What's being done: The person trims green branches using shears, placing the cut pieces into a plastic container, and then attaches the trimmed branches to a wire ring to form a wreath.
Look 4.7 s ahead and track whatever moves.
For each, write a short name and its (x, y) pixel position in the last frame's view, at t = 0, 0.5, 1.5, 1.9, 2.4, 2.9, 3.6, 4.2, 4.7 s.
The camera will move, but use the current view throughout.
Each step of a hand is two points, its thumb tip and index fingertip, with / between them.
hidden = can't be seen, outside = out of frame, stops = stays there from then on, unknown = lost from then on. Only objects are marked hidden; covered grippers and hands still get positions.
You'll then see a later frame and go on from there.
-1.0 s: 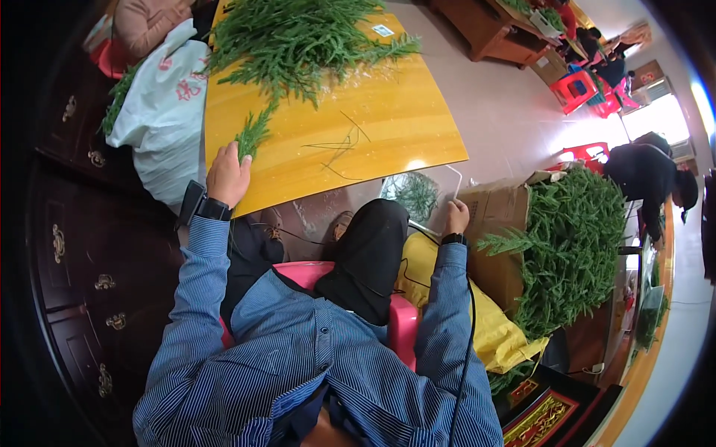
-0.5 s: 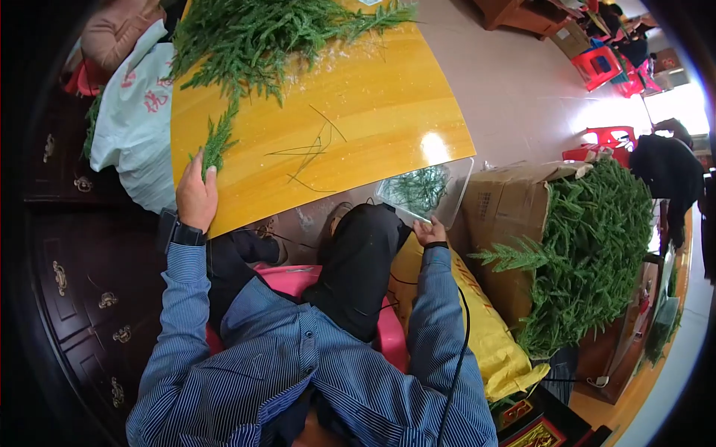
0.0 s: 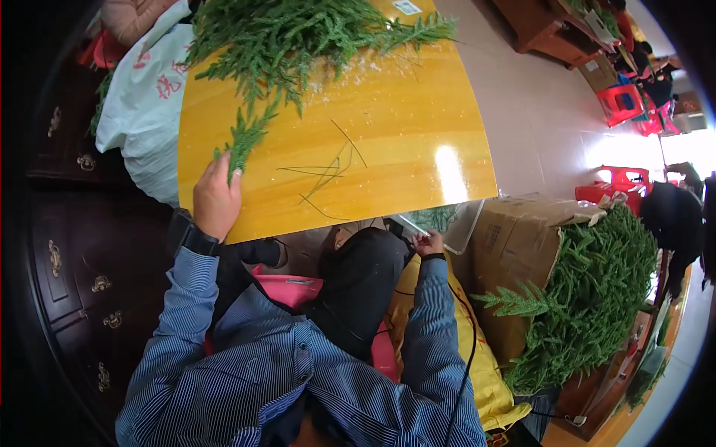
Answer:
green branch sprig: (244, 140) (328, 142) (409, 118) (462, 225) (371, 162) (251, 191) (260, 199) (214, 203) (189, 166)
clear plastic container: (443, 221) (438, 222) (420, 233) (432, 241) (443, 221) (440, 204) (444, 207) (439, 213) (439, 213)
bunch of thin stem scraps: (328, 170) (341, 161) (410, 148) (427, 259) hidden hidden hidden hidden hidden
yellow folding table: (319, 95) (319, 95) (319, 95) (319, 95) (319, 95) (319, 95) (319, 95) (319, 95) (277, 63)
left hand: (235, 171)/(228, 151) (324, 172)/(318, 153) (398, 141)/(394, 130) (432, 216)/(434, 207) (344, 182)/(344, 144) (241, 216)/(249, 196) (250, 222)/(256, 205) (222, 219)/(227, 202) (194, 181)/(194, 167)
right hand: (427, 228)/(421, 231) (425, 243)/(421, 248) (428, 266)/(422, 269) (431, 268)/(427, 269) (433, 252)/(428, 254) (428, 215)/(420, 216) (431, 222)/(423, 226) (494, 147)/(483, 149) (486, 152)/(477, 156)

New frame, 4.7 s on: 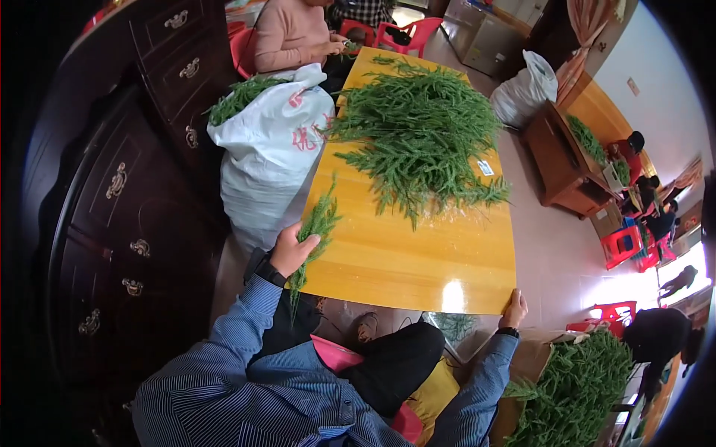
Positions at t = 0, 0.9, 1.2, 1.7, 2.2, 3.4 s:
green branch sprig: (318, 223) (309, 217) (319, 212) (383, 191) (348, 252) (348, 252)
yellow folding table: (414, 184) (417, 180) (424, 185) (426, 199) stops
left hand: (317, 238)/(317, 226) (310, 228)/(307, 220) (318, 220)/(313, 212) (369, 217)/(364, 184) (387, 351)/(397, 331) (339, 354)/(345, 349)
right hand: (517, 290)/(509, 292) (512, 284)/(504, 284) (504, 303)/(504, 299) (441, 348)/(448, 338) (382, 361)/(387, 350) (420, 340)/(425, 331)

